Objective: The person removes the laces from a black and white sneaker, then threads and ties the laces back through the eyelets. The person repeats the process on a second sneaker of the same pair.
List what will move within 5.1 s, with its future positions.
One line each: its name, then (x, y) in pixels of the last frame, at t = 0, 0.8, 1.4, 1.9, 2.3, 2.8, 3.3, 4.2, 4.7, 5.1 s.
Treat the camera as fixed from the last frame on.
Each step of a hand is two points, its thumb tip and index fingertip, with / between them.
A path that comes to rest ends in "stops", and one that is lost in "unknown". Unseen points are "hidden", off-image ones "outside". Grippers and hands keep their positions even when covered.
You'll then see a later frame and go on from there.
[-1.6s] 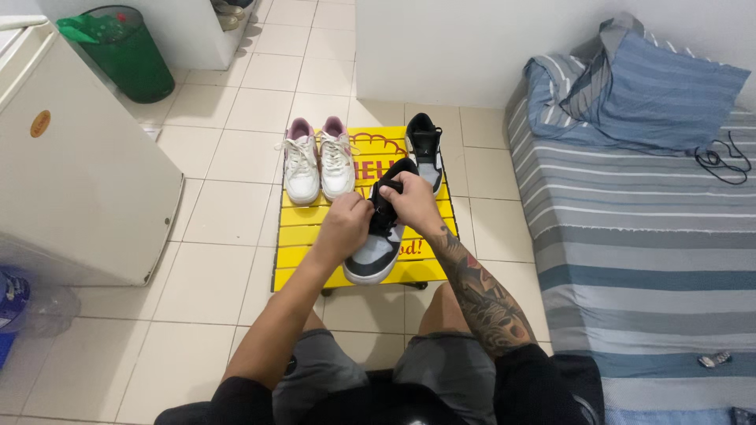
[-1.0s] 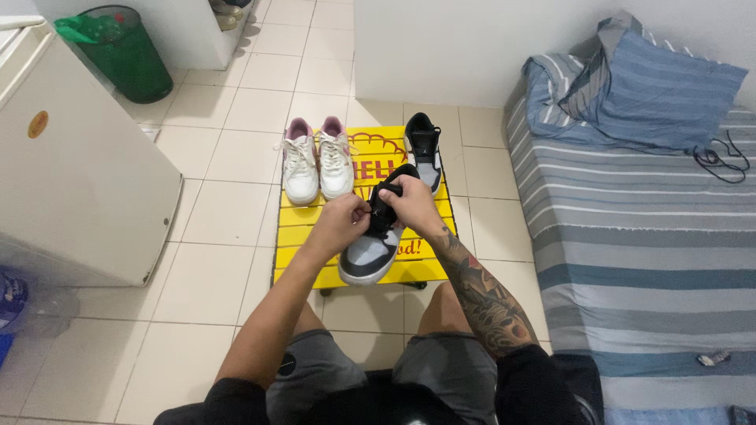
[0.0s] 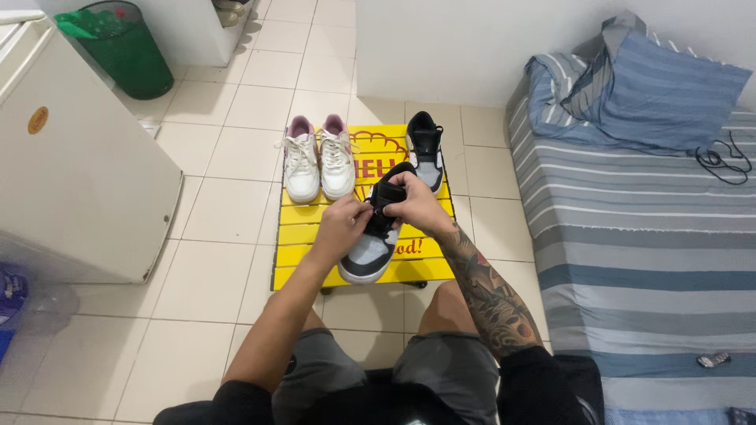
black, grey and white sneaker: (376, 228) (376, 227) (381, 223) (379, 224) (381, 223) (379, 224) (372, 230) (384, 222) (360, 202) (380, 179)
black shoelace: (378, 217) (378, 217) (381, 219) (379, 218) (380, 215) (382, 216) (377, 218) (385, 226) (367, 214) (379, 201)
left hand: (370, 212)/(368, 207) (369, 211)/(367, 208) (374, 212)/(372, 210) (374, 215)/(373, 210) (382, 219)/(371, 209) (378, 214)/(372, 213) (368, 218)/(371, 210) (377, 223)/(372, 194) (369, 196)/(363, 194) (361, 196)/(370, 185)
right hand: (385, 211)/(389, 189) (385, 209)/(391, 187) (388, 214)/(387, 183) (384, 212)/(389, 186) (382, 200)/(390, 185) (382, 201)/(390, 187) (384, 205)/(392, 192) (378, 203)/(381, 184) (381, 191)/(386, 182) (378, 197)/(383, 187)

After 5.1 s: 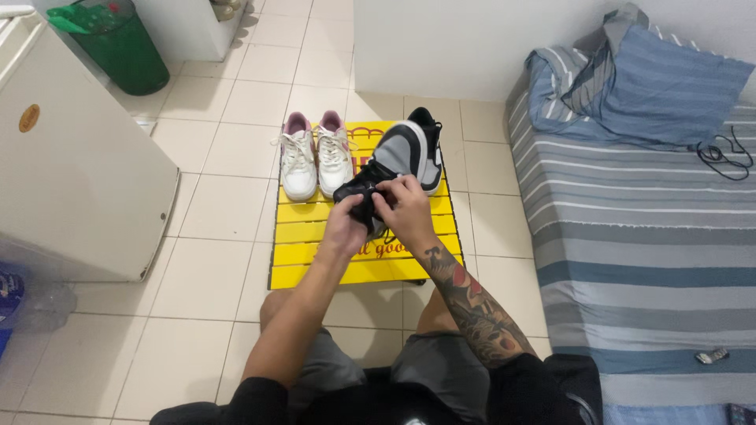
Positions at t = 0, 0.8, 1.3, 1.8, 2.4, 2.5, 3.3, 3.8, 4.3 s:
right hand: (376, 196)/(380, 186) (388, 199)/(385, 189) (386, 201)/(393, 191) (383, 201)/(385, 194) (380, 199)/(382, 195) (378, 200)/(382, 196) (379, 209)/(380, 205) (379, 205)/(389, 205) (382, 204)/(388, 202)

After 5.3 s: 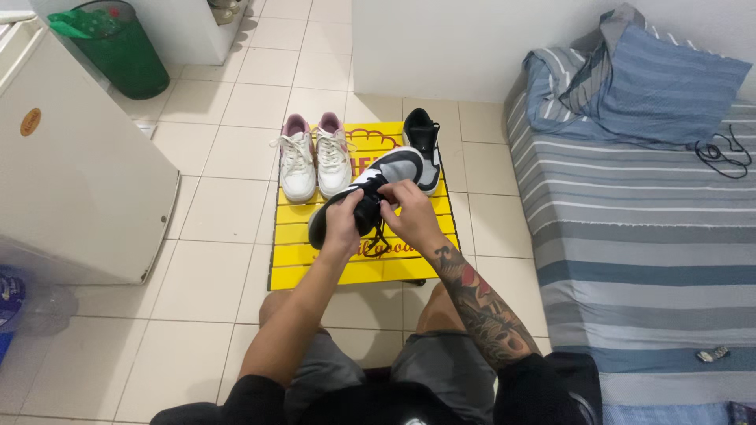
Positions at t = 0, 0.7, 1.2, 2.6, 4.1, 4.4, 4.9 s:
black, grey and white sneaker: (365, 195) (370, 210) (368, 217) (370, 216) (370, 223) (372, 226) (370, 230)
black shoelace: (377, 220) (377, 229) (376, 233) (375, 228) (377, 231) (377, 235) (377, 239)
left hand: (358, 192)/(367, 190) (367, 201)/(372, 203) (373, 205)/(378, 209) (359, 202)/(364, 203) (362, 205)/(368, 208) (369, 207)/(371, 213) (373, 213)/(374, 221)
right hand: (382, 202)/(382, 192) (387, 219)/(385, 211) (390, 224)/(391, 219) (384, 224)/(385, 213) (384, 225)/(384, 215) (384, 221)/(389, 218) (389, 226)/(392, 223)

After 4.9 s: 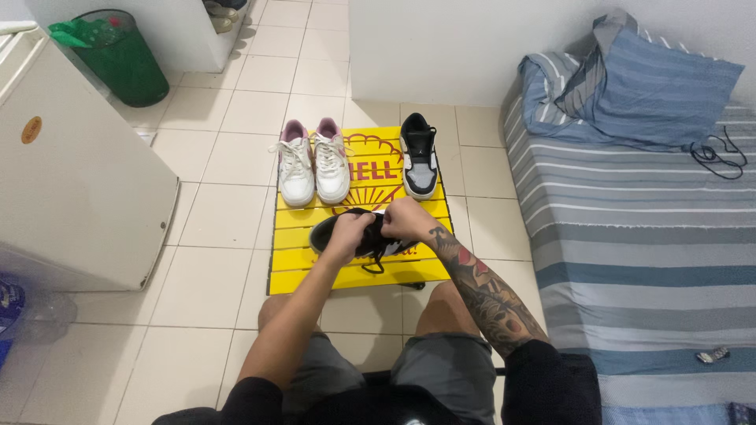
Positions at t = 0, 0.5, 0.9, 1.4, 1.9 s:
black shoelace: (376, 242) (377, 243) (383, 240) (374, 225) (392, 217)
left hand: (371, 216)/(373, 225) (372, 217)/(372, 228) (374, 222)/(375, 233) (370, 216)/(371, 207) (366, 217)/(373, 212)
right hand: (387, 229)/(391, 226) (387, 230)/(390, 228) (392, 212)/(399, 210) (403, 190)/(399, 195) (450, 186)/(447, 183)

